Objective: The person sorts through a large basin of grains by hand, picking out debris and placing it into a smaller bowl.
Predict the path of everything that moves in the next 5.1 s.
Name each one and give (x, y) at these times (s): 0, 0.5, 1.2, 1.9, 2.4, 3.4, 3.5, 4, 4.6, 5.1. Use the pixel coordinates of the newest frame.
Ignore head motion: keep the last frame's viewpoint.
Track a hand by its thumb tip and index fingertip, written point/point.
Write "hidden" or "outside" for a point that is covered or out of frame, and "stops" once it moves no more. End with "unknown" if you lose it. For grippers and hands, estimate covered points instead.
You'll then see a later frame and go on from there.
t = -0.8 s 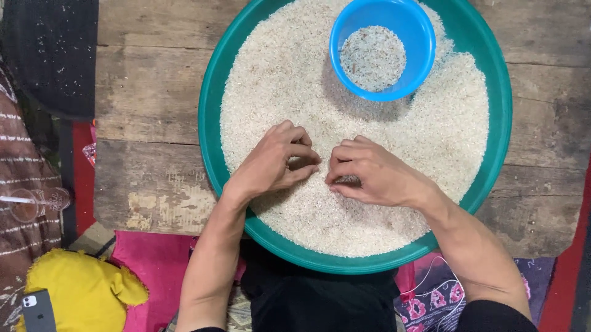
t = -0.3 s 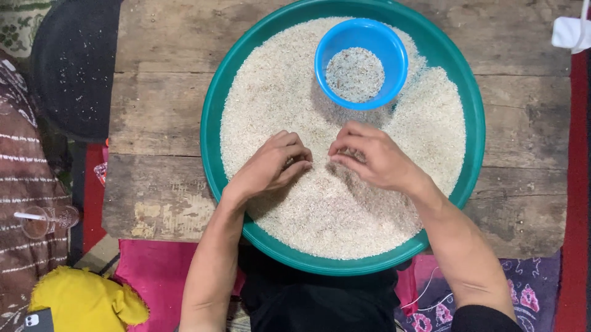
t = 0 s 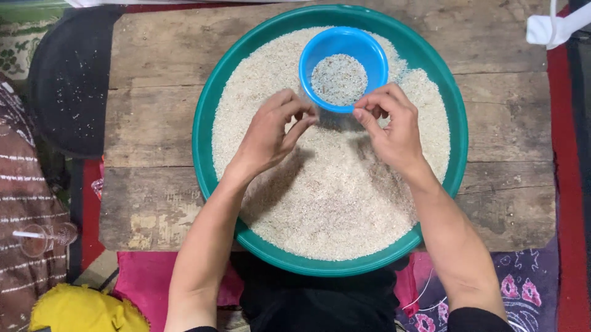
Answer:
small bit of grain debris: (317, 117) (336, 90) hidden hidden hidden hidden hidden hidden hidden hidden
small bit of grain debris: (356, 110) (360, 85) hidden hidden hidden hidden hidden hidden hidden hidden
small bit of grain debris: hidden hidden hidden hidden hidden hidden hidden hidden (322, 183) (336, 95)
small bit of grain debris: hidden hidden hidden hidden hidden hidden hidden hidden (331, 180) (364, 97)
left hand: (317, 121)/(317, 116) (337, 91)/(331, 87) (322, 172)/(317, 161) (323, 187)/(320, 179) (324, 184)/(322, 180) (349, 106)/(331, 104) (345, 114)/(340, 98) (328, 194)/(319, 186) (320, 186)/(316, 184) (337, 98)/(334, 95)
right hand: (351, 109)/(354, 106) (361, 86)/(358, 81) (348, 162)/(347, 157) (337, 193)/(333, 191) (332, 195)/(325, 191) (355, 110)/(361, 104) (348, 134)/(346, 132) (336, 186)/(331, 185) (335, 180)/(333, 181) (363, 101)/(364, 96)

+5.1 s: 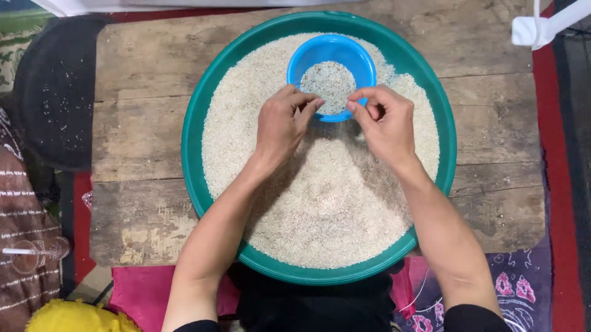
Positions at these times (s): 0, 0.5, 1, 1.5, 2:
left hand: (322, 103)/(320, 101) (328, 118)/(307, 127) (308, 183)/(302, 178) (303, 167)/(305, 169) (277, 112)/(277, 105)
right hand: (348, 105)/(349, 100) (331, 129)/(339, 126) (324, 181)/(328, 178) (327, 168)/(330, 167) (336, 146)/(340, 142)

